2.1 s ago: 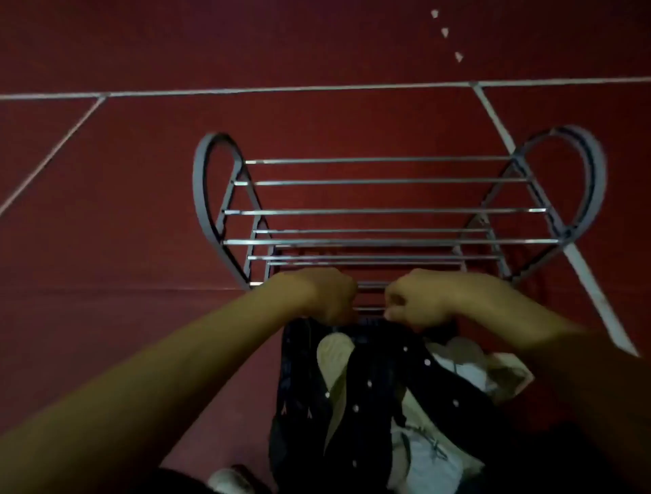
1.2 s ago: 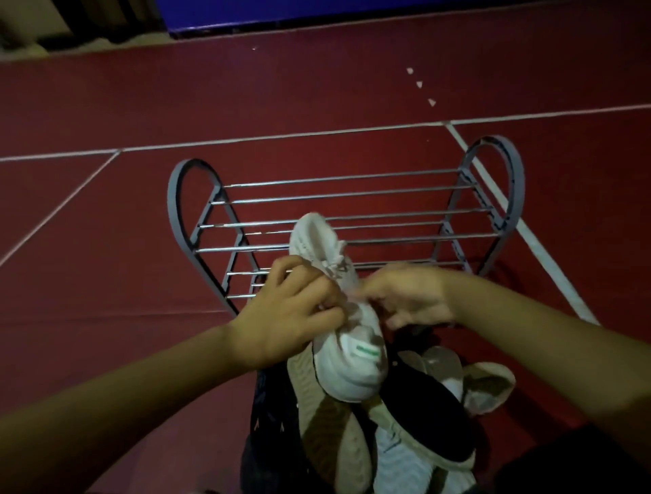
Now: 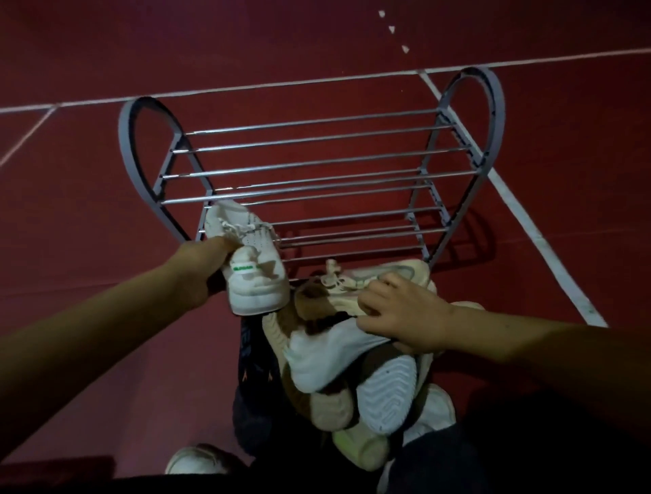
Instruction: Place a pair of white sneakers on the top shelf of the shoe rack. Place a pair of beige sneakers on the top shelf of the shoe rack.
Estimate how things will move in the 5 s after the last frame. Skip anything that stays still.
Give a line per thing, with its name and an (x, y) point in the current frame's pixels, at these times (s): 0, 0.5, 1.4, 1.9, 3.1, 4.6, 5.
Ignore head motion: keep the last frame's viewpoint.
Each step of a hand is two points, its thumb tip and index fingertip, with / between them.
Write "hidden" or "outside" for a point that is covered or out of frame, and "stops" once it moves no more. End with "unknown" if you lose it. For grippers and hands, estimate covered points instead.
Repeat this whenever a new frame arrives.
white sneaker with green tab: (247, 260) (267, 296) (286, 277) (278, 204) (211, 120) (189, 138) (190, 152)
white sneaker with green tab: (341, 351) (367, 362) (340, 230) (362, 167) (277, 152) (242, 147) (240, 149)
beige knit sneaker with lime streak: (310, 382) (310, 382) (310, 382) (310, 382) (310, 382) (310, 382) (315, 349)
left hand: (246, 249)/(246, 251) (270, 286)/(265, 289) (273, 263)/(279, 264) (253, 211)/(258, 190) (215, 131)/(213, 134) (212, 181)/(208, 169) unknown
right hand: (395, 325)/(371, 310) (363, 342)/(392, 337) (357, 220)/(360, 190) (388, 168)/(392, 130) (253, 83)/(250, 95) (264, 192)/(251, 161) (357, 280)/(371, 276)

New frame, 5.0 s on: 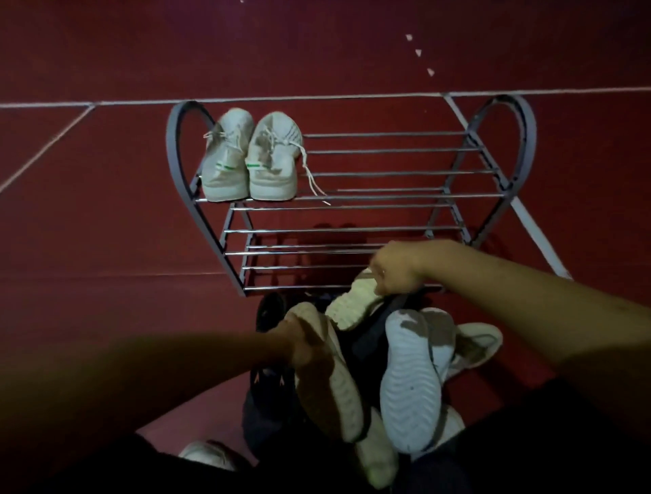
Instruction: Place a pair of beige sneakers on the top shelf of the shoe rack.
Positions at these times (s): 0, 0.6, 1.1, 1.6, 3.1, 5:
cream chunky sneaker with gray trim: (356, 300) (356, 300) (356, 300) (366, 291) (393, 114) (407, 128)
cream chunky sneaker with gray trim: (471, 346) (471, 346) (471, 346) (471, 346) (471, 346) (469, 308)
beige knit sneaker with lime streak: (338, 355) (346, 316) (409, 284) (443, 245) (498, 137) (356, 360)
right hand: (379, 292)/(393, 290) (322, 322)/(325, 310) (406, 254)/(396, 270) (428, 202)/(422, 232) (504, 121)/(485, 114) (467, 309)/(478, 322)

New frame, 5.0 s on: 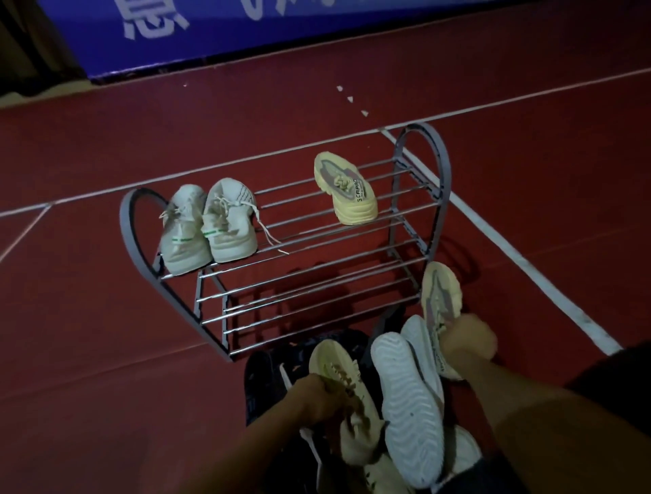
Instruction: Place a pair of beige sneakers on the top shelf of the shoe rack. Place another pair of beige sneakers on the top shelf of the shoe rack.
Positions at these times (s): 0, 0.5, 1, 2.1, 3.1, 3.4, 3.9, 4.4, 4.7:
cream chunky sneaker with gray trim: (346, 188) (346, 188) (346, 188) (320, 189) (324, 196) stops
cream chunky sneaker with gray trim: (444, 318) (332, 194) (276, 165) (278, 194) (283, 204) stops
beige knit sneaker with lime streak: (348, 399) (338, 400) (331, 373) (337, 394) (341, 410) (352, 375) (354, 318) (313, 319) (316, 332)
beige knit sneaker with lime streak: (387, 477) (387, 477) (387, 477) (387, 477) (387, 477) (387, 477) (387, 477) (377, 423) (372, 397)
left hand: (344, 390)/(339, 398) (351, 414)/(337, 409) (336, 376)/(322, 382) (306, 233)/(296, 208) (337, 400)/(330, 382) (341, 347)/(333, 345) (367, 359)/(363, 349) (316, 323)/(309, 323) (316, 334)/(310, 331)
right hand: (443, 320)/(457, 329) (355, 165)/(382, 174) (290, 139)/(317, 157) (325, 227)/(337, 185) (370, 366)/(380, 374) (347, 350)/(347, 369) (361, 319)/(363, 304) unknown

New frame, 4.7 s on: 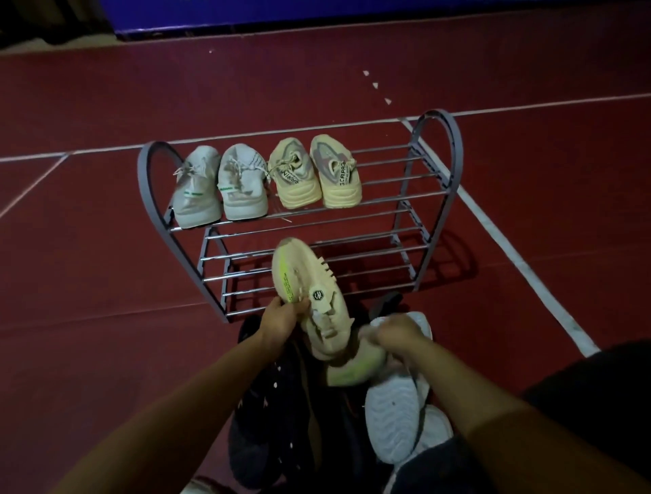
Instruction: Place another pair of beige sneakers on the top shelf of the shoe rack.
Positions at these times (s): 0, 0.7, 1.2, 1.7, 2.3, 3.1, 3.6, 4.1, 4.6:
beige knit sneaker with lime streak: (311, 298) (331, 321) (322, 387) (355, 348) (365, 241) (396, 188) (392, 162) (386, 164) (386, 164)
beige knit sneaker with lime streak: (356, 364) (388, 314) (391, 379) (433, 289) (433, 157) (437, 159) (431, 158) (428, 145) (426, 152)
black sneaker with green stripes and white sole: (313, 418) (313, 418) (313, 418) (313, 418) (313, 418) (313, 418) (313, 418) (313, 418) (326, 400)
left hand: (311, 302)/(305, 300) (336, 307)/(349, 315) (332, 377)/(328, 381) (362, 329)/(356, 334) (367, 225)/(362, 221) (407, 217)/(411, 215) (409, 187)/(399, 185) (365, 229)/(367, 228) (349, 322)/(351, 332)
right hand: (363, 336)/(370, 342) (414, 234)/(417, 258) (386, 355)/(418, 375) (415, 269)/(432, 260) (438, 147)/(473, 132) (417, 184)/(429, 169) (424, 195)/(447, 193) (424, 167)/(440, 184) (379, 268)/(394, 267)

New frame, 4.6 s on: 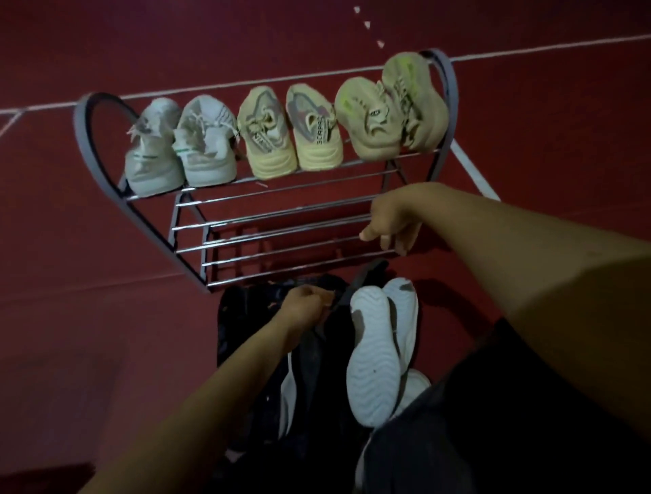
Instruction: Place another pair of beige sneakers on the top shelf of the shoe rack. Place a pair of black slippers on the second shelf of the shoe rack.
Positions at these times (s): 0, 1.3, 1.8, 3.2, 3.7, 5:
black sneaker with green stripes and white sole: (299, 382) (296, 281) (369, 314) (363, 310) (364, 313) (376, 298)
black shoe with gray-white pattern: hidden hidden (204, 394) (148, 395) (148, 395) (206, 363)
black sneaker with red accents: hidden (306, 392) (306, 392) (306, 391) (278, 346) (278, 346)
left hand: (330, 294)/(332, 305) (292, 288)/(304, 288) (261, 371)/(248, 376) (285, 399)/(279, 413) (322, 368)/(318, 361) (228, 355)/(226, 338)
right hand: (360, 238)/(378, 235) (307, 264)/(316, 279) (368, 320)/(378, 307) (358, 316)/(369, 317) (361, 325)/(368, 325) (309, 337)/(310, 344)

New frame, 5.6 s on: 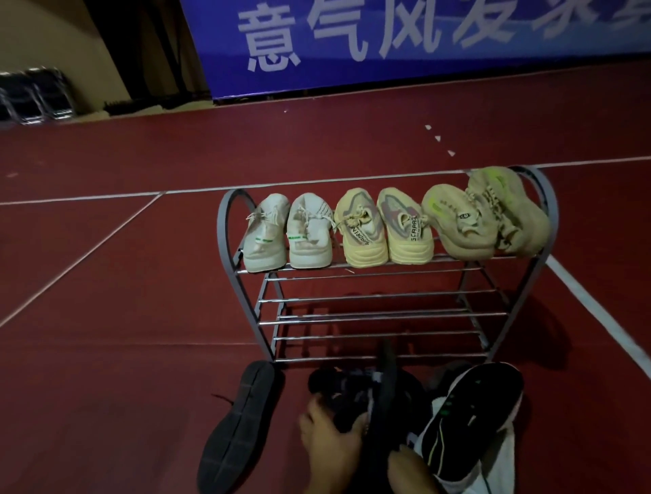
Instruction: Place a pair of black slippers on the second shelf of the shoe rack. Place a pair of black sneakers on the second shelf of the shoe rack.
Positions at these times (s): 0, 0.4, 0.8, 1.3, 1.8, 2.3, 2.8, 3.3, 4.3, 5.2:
black shoe with gray-white pattern: (346, 399) (379, 368) (317, 296) (309, 304) (298, 299) (287, 292) (288, 296) (285, 297) (279, 295) (279, 295)
black shoe with gray-white pattern: (399, 438) (412, 428) (387, 342) (371, 335) (382, 344) (355, 303) (351, 307) (332, 284) (316, 296) (316, 296)
black sneaker with red accents: (348, 451) (348, 451) (348, 451) (348, 451) (348, 451) (348, 451) (348, 451) (348, 451) (348, 451) (364, 408)
left hand: (366, 421)/(342, 391) (350, 374)/(346, 380) (298, 302)/(300, 305) (324, 333)/(323, 340) (305, 314)/(311, 324) (286, 305)/(278, 319) (289, 316)/(294, 325) (294, 306)/(291, 320) (323, 341)/(321, 345) (355, 402)/(368, 403)

